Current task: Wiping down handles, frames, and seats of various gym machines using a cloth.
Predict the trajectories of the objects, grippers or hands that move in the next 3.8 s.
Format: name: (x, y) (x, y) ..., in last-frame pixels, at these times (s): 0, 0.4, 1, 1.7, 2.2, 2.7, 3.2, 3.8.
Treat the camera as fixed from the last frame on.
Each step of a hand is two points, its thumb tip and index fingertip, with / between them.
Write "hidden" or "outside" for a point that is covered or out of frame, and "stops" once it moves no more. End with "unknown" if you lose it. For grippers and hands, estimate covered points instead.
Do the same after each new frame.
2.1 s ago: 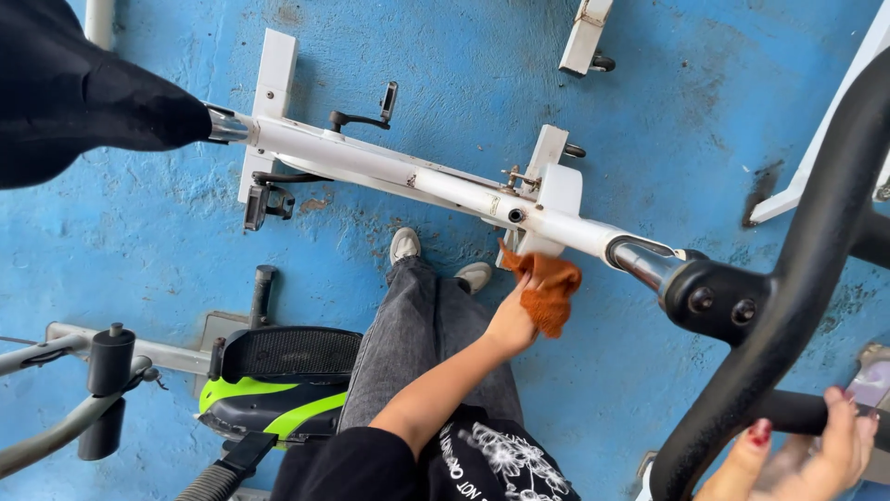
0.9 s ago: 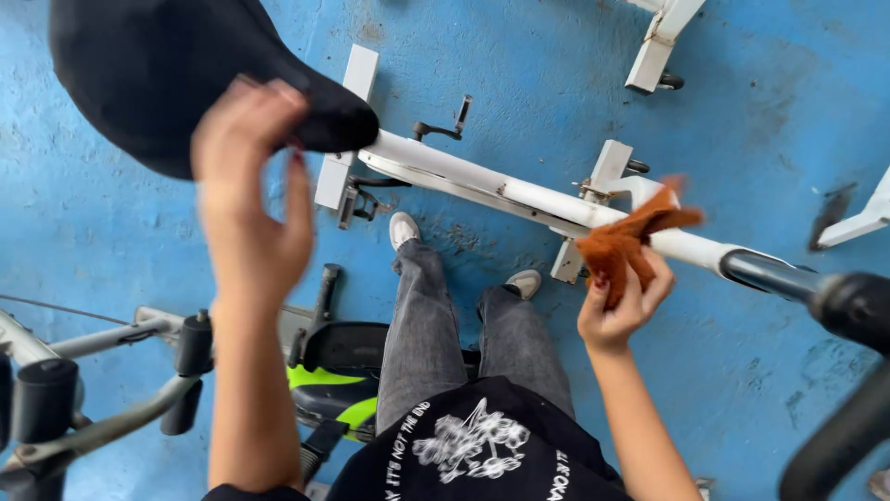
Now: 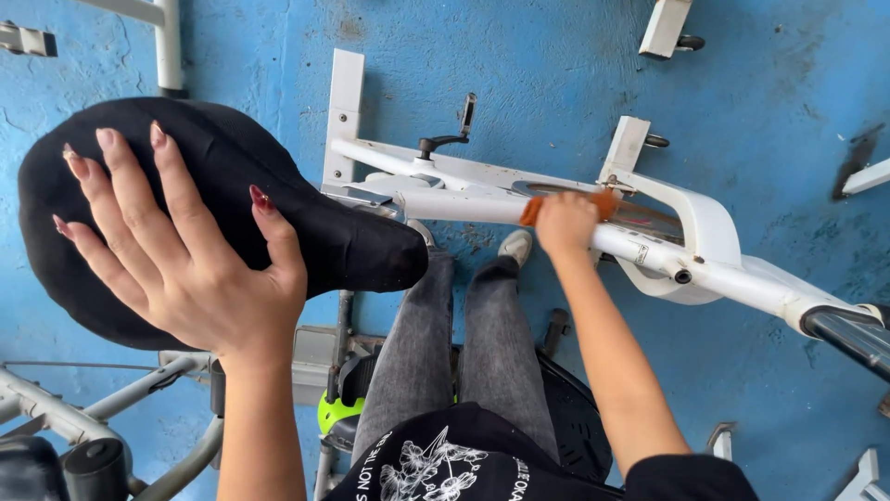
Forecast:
orange cloth: (570, 207) (620, 227) (550, 207) (448, 197) (505, 200) (489, 198) (376, 177) (386, 159)
left hand: (250, 195)/(160, 138) (251, 191)/(162, 138) (244, 195)/(161, 145) (237, 196)/(156, 144) (232, 196)/(157, 148) (230, 194)/(158, 145) (236, 194)/(168, 145) (239, 180)/(166, 140)
right hand: (551, 207)/(558, 206) (566, 229)/(592, 207) (516, 197)/(514, 199) (447, 184)/(438, 190) (489, 195)/(484, 193) (472, 231)/(479, 189) (369, 174)/(348, 169) (397, 176)/(376, 164)

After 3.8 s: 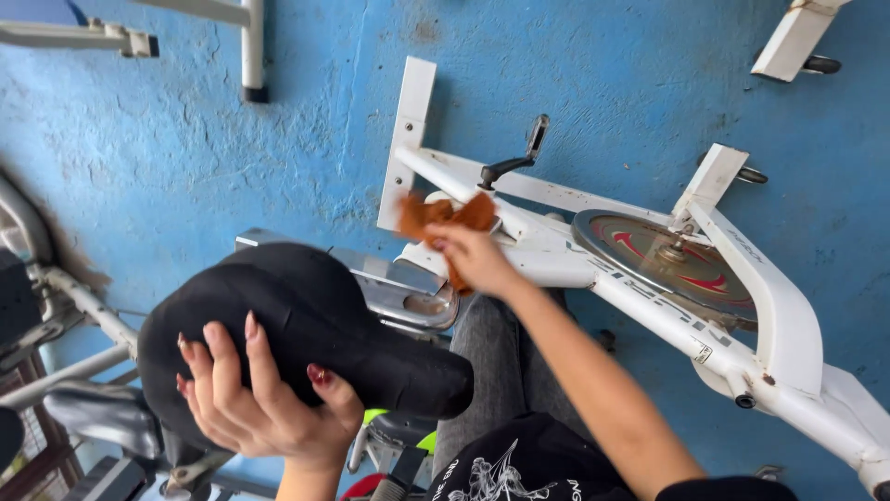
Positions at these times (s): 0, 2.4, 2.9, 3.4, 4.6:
orange cloth: (445, 223) (528, 205) (698, 314) (689, 296) (601, 460)
right hand: (453, 243)/(435, 225) (501, 213)/(498, 200) (645, 306)/(665, 304) (639, 315)/(656, 280) (625, 464)/(607, 428)

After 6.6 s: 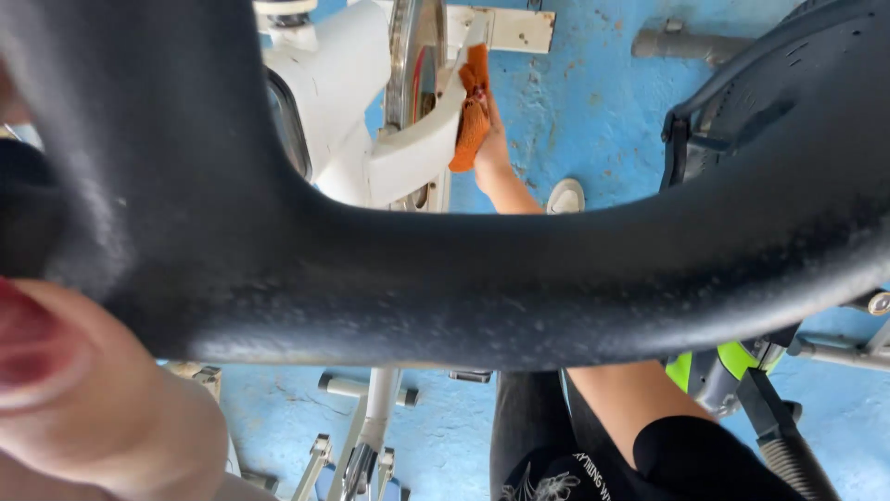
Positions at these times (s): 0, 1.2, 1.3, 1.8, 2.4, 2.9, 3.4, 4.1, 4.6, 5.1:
orange cloth: (471, 111) (459, 304) (448, 265) (414, 252) (443, 210) (441, 248) (448, 263) (490, 373) (488, 332) (434, 275)
left hand: (9, 294)/(22, 344) (266, 362)/(192, 357) (330, 354)/(277, 348) (375, 349)/(364, 355) (370, 347)/(358, 354) (373, 350)/(359, 358) (379, 344)/(368, 353) (371, 341)/(366, 351) stops
right hand: (477, 106)/(483, 88) (455, 261)/(462, 269) (449, 230)/(453, 228) (407, 265)/(417, 240) (425, 240)/(418, 223) (427, 278)/(419, 268) (440, 302)/(448, 306) (478, 366)/(463, 374) (492, 320)/(490, 307) (421, 277)/(433, 267)

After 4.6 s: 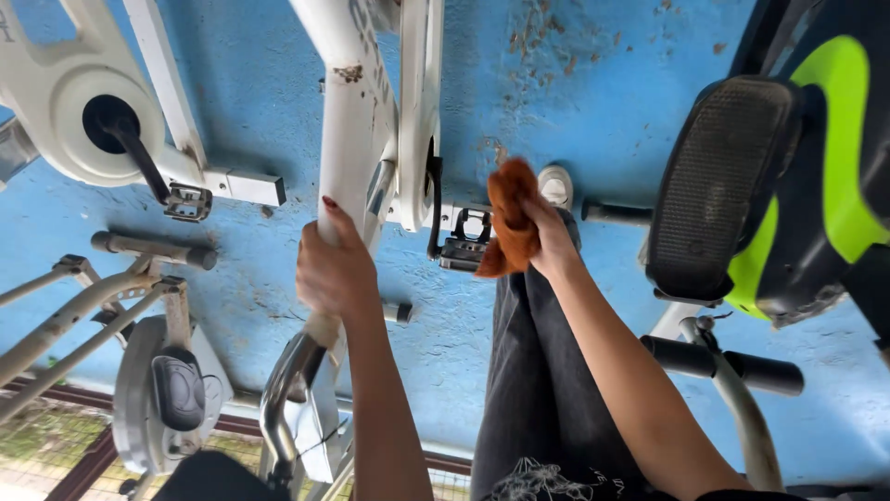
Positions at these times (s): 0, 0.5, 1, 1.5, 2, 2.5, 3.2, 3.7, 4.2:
orange cloth: (509, 218) (431, 144) (444, 151) (450, 153) (442, 210) (415, 195) (430, 193) (413, 358) (439, 409)
left hand: (332, 209)/(332, 234) (334, 215)/(336, 237) (336, 212)/(337, 236) (343, 209)/(341, 233) (336, 212)/(333, 238) (336, 207)/(333, 229) (335, 217)/(330, 238) (440, 356)/(420, 320) (423, 377)/(430, 360)
right hand: (516, 199)/(513, 183) (413, 144)/(430, 134) (450, 154)/(439, 142) (452, 160)/(446, 147) (445, 239)/(431, 233) (402, 223)/(397, 194) (419, 217)/(419, 220) (442, 319)/(443, 340) (447, 421)/(451, 392)

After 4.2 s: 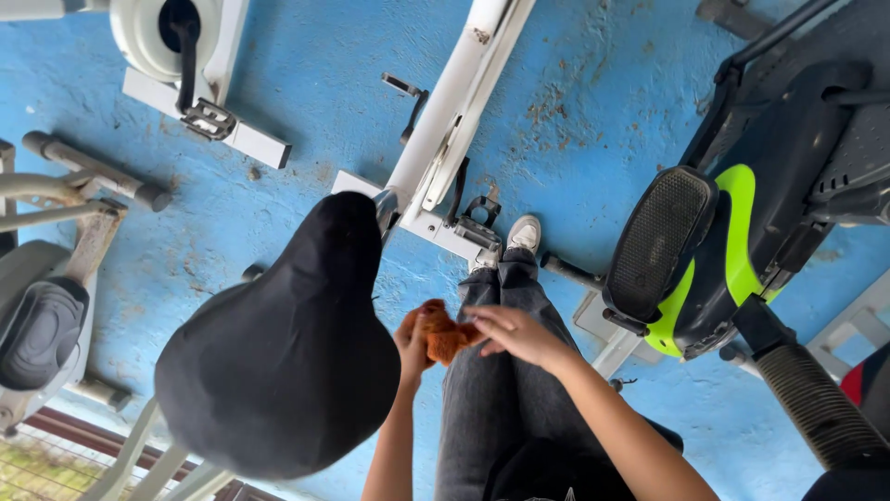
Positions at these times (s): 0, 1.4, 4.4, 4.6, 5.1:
orange cloth: (442, 334) (404, 259) (296, 372) (288, 361) (324, 286)
left hand: (426, 312)/(428, 306) (232, 400)/(204, 364) (275, 328)/(300, 362) (287, 340)/(299, 353) (308, 272)/(330, 226)
right hand: (474, 317)/(469, 309) (394, 261)/(391, 236) (172, 404)/(190, 360) (124, 412)/(159, 357) (413, 281)/(398, 267)

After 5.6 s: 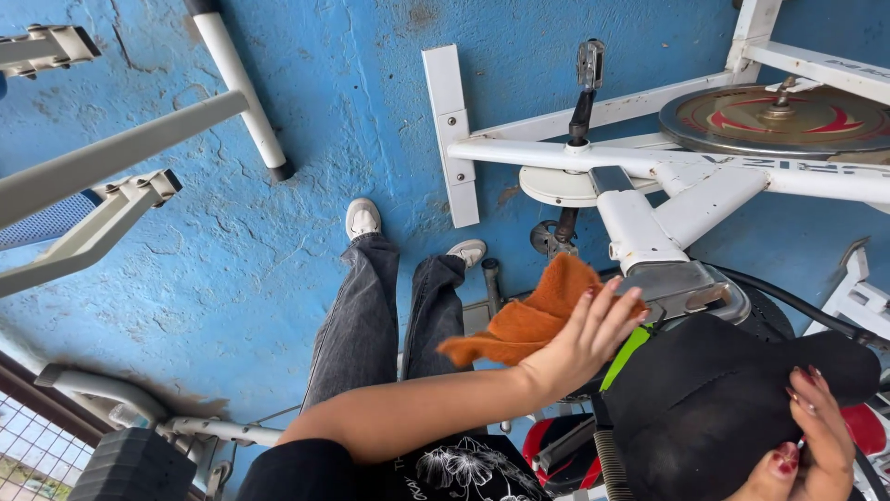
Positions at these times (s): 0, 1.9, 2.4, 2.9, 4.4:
orange cloth: (542, 313) (560, 307) (455, 420) (540, 500) outside
left hand: (608, 355)/(647, 315) (581, 355)/(608, 343) (471, 413)/(472, 387) outside outside
right hand: (792, 414)/(788, 394) (805, 450)/(812, 418) outside (495, 467)/(514, 450) outside

